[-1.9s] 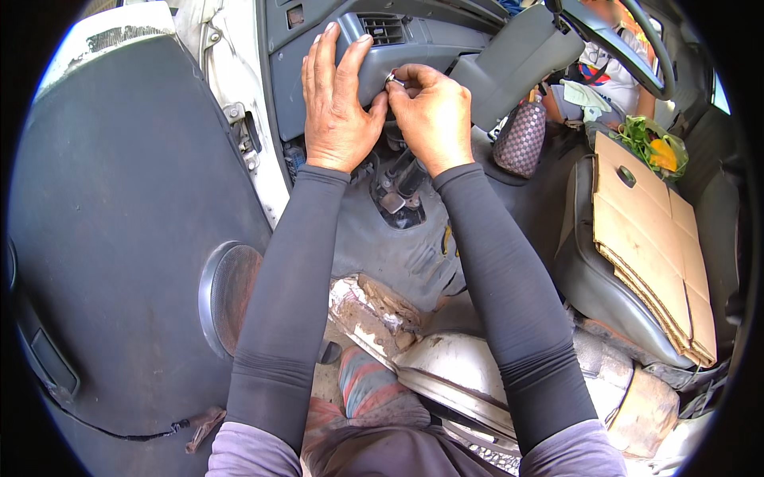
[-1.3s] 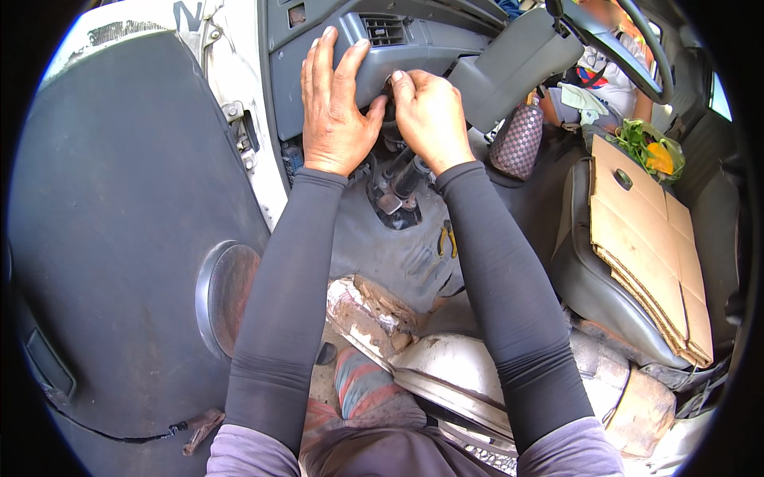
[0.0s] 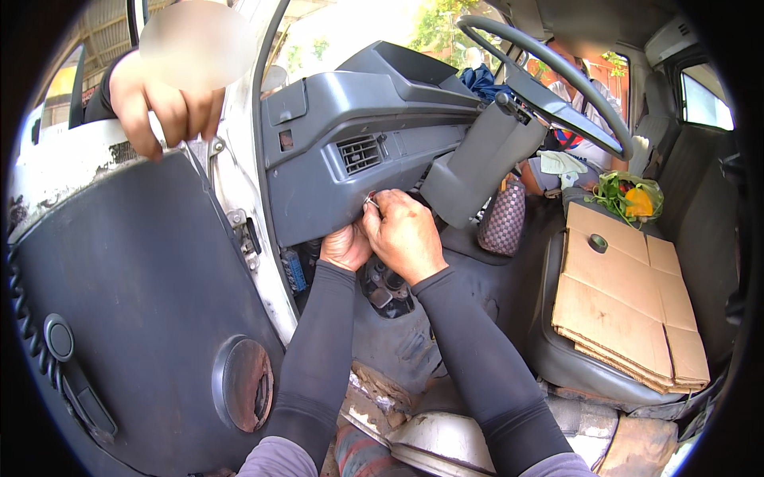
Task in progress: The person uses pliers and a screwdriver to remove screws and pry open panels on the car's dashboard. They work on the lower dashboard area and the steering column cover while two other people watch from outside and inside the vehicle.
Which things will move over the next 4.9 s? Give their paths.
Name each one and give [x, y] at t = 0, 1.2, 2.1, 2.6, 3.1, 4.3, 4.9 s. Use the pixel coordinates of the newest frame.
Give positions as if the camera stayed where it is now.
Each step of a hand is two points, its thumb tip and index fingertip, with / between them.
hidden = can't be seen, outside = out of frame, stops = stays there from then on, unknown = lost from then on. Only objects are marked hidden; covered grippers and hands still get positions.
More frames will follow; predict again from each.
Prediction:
yellow-handled cutting pliers: [431, 329] [431, 329] [431, 329] [431, 329] [431, 329] [454, 273] [406, 224]
left hand: [348, 203]/[362, 186] [349, 203]/[366, 189] [348, 209]/[372, 197] [347, 202]/[363, 186] [345, 203]/[375, 198] [372, 195]/[388, 189] [351, 203]/[366, 186]
right hand: [372, 205]/[379, 205] [371, 203]/[380, 200] [377, 199]/[377, 212] [373, 199]/[375, 212] [380, 191]/[371, 210] [452, 294]/[457, 289] [425, 261]/[433, 233]

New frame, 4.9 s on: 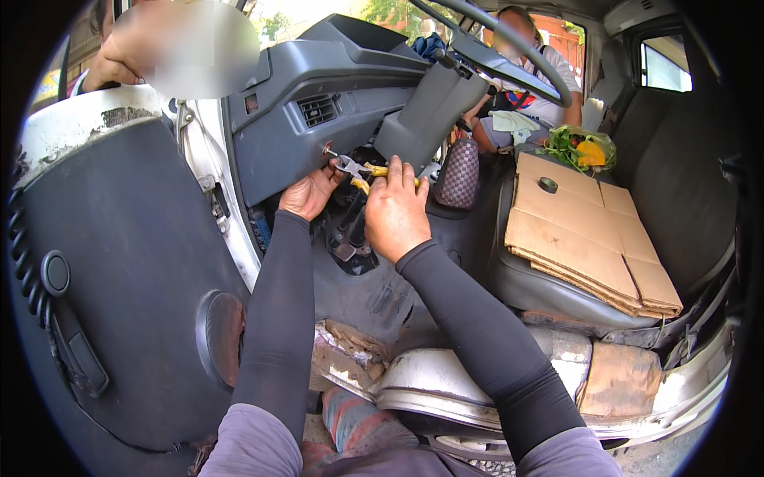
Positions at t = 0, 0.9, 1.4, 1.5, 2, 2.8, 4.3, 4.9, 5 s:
yellow-handled cutting pliers: [361, 173] [350, 170] [351, 164] [350, 163] [350, 167] [352, 165] [347, 182] [352, 162] [348, 163]
right hand: [381, 206]/[386, 181] [364, 206]/[371, 184] [367, 188]/[378, 170] [365, 190]/[376, 170] [362, 199]/[370, 178] [368, 190]/[377, 171] [343, 212]/[344, 214] [366, 184]/[376, 162] [365, 187]/[374, 167]

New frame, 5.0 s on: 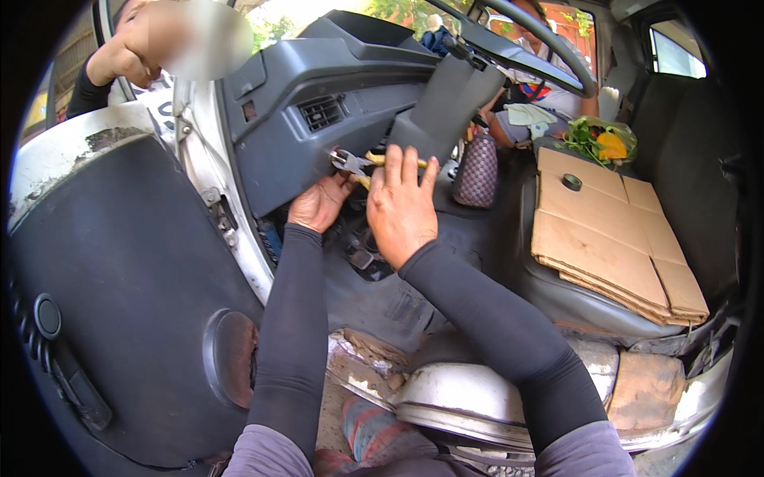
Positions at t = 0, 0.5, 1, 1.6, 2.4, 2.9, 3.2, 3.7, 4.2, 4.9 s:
yellow-handled cutting pliers: [361, 167] [364, 179] [363, 167] [359, 173] [360, 171] [361, 171] [357, 176] [359, 183] [365, 165] [362, 172]
right hand: [381, 190]/[390, 168] [376, 224]/[383, 205] [381, 192]/[390, 169] [370, 218]/[380, 191] [369, 214]/[380, 193] [374, 214]/[386, 184] [366, 221]/[375, 198] [366, 224]/[378, 208] [379, 194]/[387, 167] [373, 214]/[383, 183]

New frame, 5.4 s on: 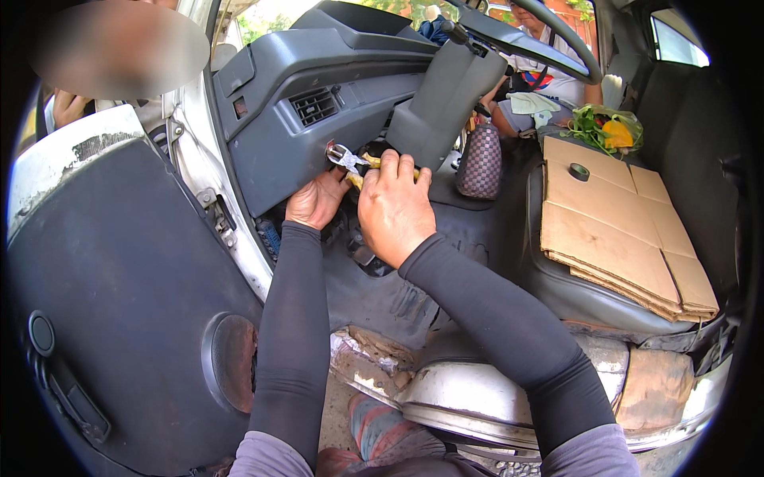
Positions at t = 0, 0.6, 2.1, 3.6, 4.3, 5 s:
right hand: [375, 203]/[386, 175] [371, 205]/[381, 173] [367, 213]/[376, 189] [373, 201]/[382, 175] [370, 208]/[377, 180] [367, 212]/[375, 191]

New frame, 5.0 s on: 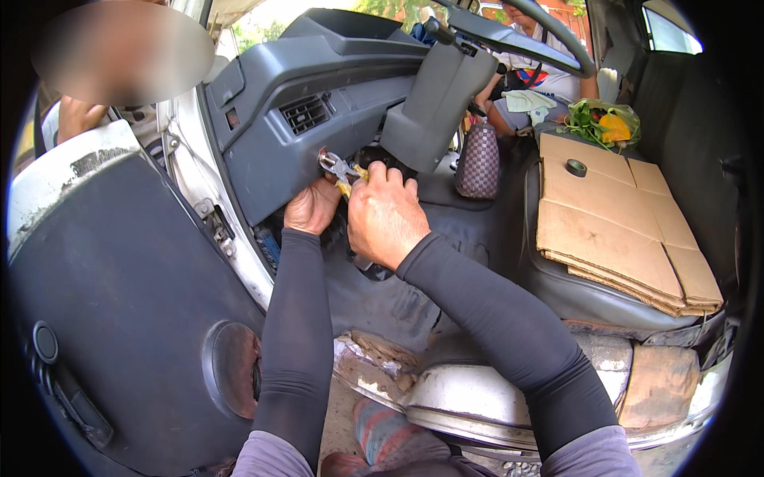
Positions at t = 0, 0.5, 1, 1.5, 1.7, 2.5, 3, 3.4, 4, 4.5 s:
yellow-handled cutting pliers: [346, 175] [337, 261] [357, 392] [361, 426] [357, 439] stops
small metal ring nut: hidden hidden hidden hidden [155, 72] [346, 130] [353, 154] [348, 156] [341, 152] [340, 152]
left hand: [301, 166]/[317, 148] [323, 263]/[334, 233] [355, 372]/[358, 367] [370, 408]/[372, 406] [364, 418]/[366, 417] stops
right hand: [364, 216]/[372, 194] [372, 289]/[371, 275] [179, 117]/[184, 97] [150, 86]/[153, 74] [156, 70]/[150, 68] [341, 133]/[337, 129] [346, 151]/[340, 150] [340, 155]/[338, 153] [333, 159]/[337, 152] [332, 157]/[335, 155]

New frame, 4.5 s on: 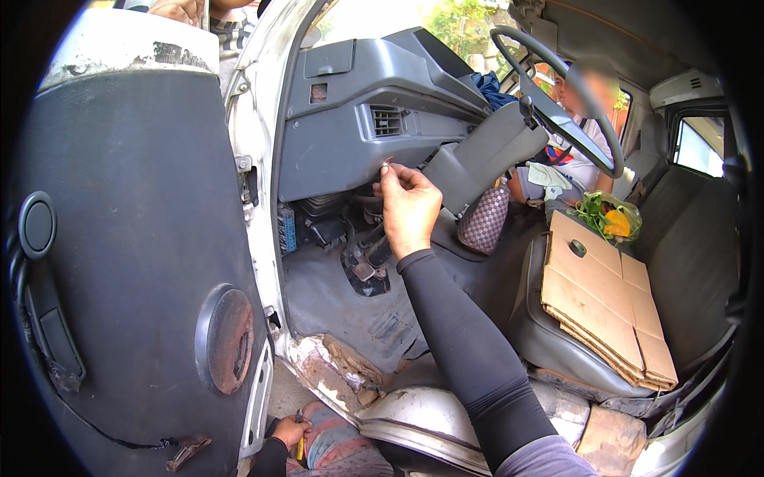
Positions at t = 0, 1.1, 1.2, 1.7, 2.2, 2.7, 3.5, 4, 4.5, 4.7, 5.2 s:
yellow-handled cutting pliers: [300, 440] [300, 440] [299, 437] [301, 427] [303, 416] [323, 385] [361, 322] stops
left hand: [309, 424]/[309, 424] [308, 424]/[308, 425] [307, 423]/[307, 423] [305, 420]/[306, 423] [301, 412]/[300, 408] [346, 371]/[344, 360] [348, 445]/[324, 410] outside outside outside [317, 392]/[295, 366]
right hand: [386, 168]/[385, 167] [381, 171]/[389, 170] [383, 168]/[389, 173] [383, 166]/[383, 176] [416, 226]/[430, 215] [569, 253]/[569, 252] [567, 271]/[570, 262] [563, 274]/[564, 266] [561, 280]/[565, 271] [563, 283]/[567, 273] [507, 278]/[501, 270]

